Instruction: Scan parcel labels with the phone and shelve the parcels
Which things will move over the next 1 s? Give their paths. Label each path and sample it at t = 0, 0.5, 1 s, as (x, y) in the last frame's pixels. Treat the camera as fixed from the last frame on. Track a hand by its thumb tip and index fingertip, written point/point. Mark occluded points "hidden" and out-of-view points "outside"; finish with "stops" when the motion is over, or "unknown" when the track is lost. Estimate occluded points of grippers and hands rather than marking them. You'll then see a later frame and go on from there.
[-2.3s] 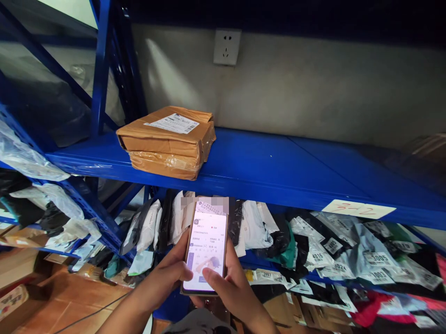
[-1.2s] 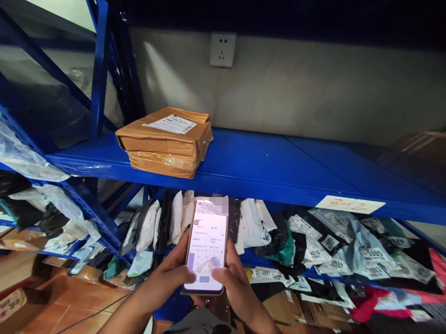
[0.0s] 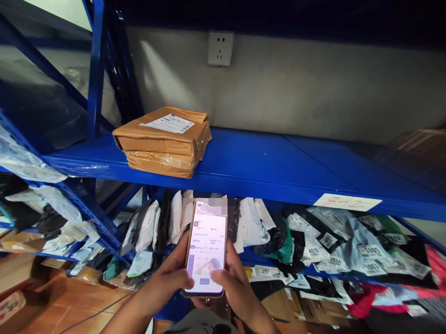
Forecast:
left hand: (190, 287)/(197, 221) (189, 277)/(201, 224) (192, 251)/(202, 224)
right hand: (211, 269)/(209, 235) (209, 264)/(207, 234) (218, 253)/(207, 233)

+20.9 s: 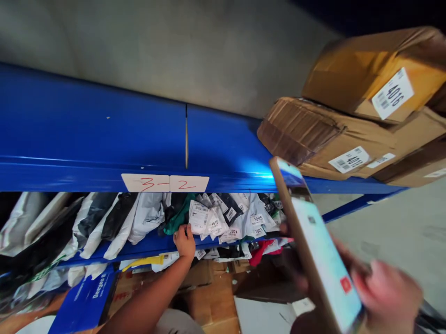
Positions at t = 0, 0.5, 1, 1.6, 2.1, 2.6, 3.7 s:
small mailer with white label: (199, 218) (199, 218) (205, 223) (201, 211) (198, 213) (200, 226) (194, 228)
left hand: (187, 226)/(190, 228) (187, 225)/(190, 228) (188, 230)/(192, 228) (181, 237)/(193, 220) (187, 237)/(188, 221) (197, 229)/(202, 221) (195, 238)/(193, 226)

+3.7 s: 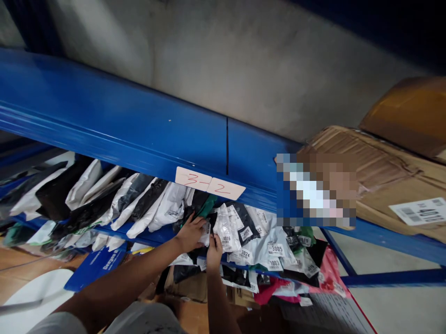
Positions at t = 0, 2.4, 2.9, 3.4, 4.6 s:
smartphone: (312, 192) hidden hidden hidden (201, 254)

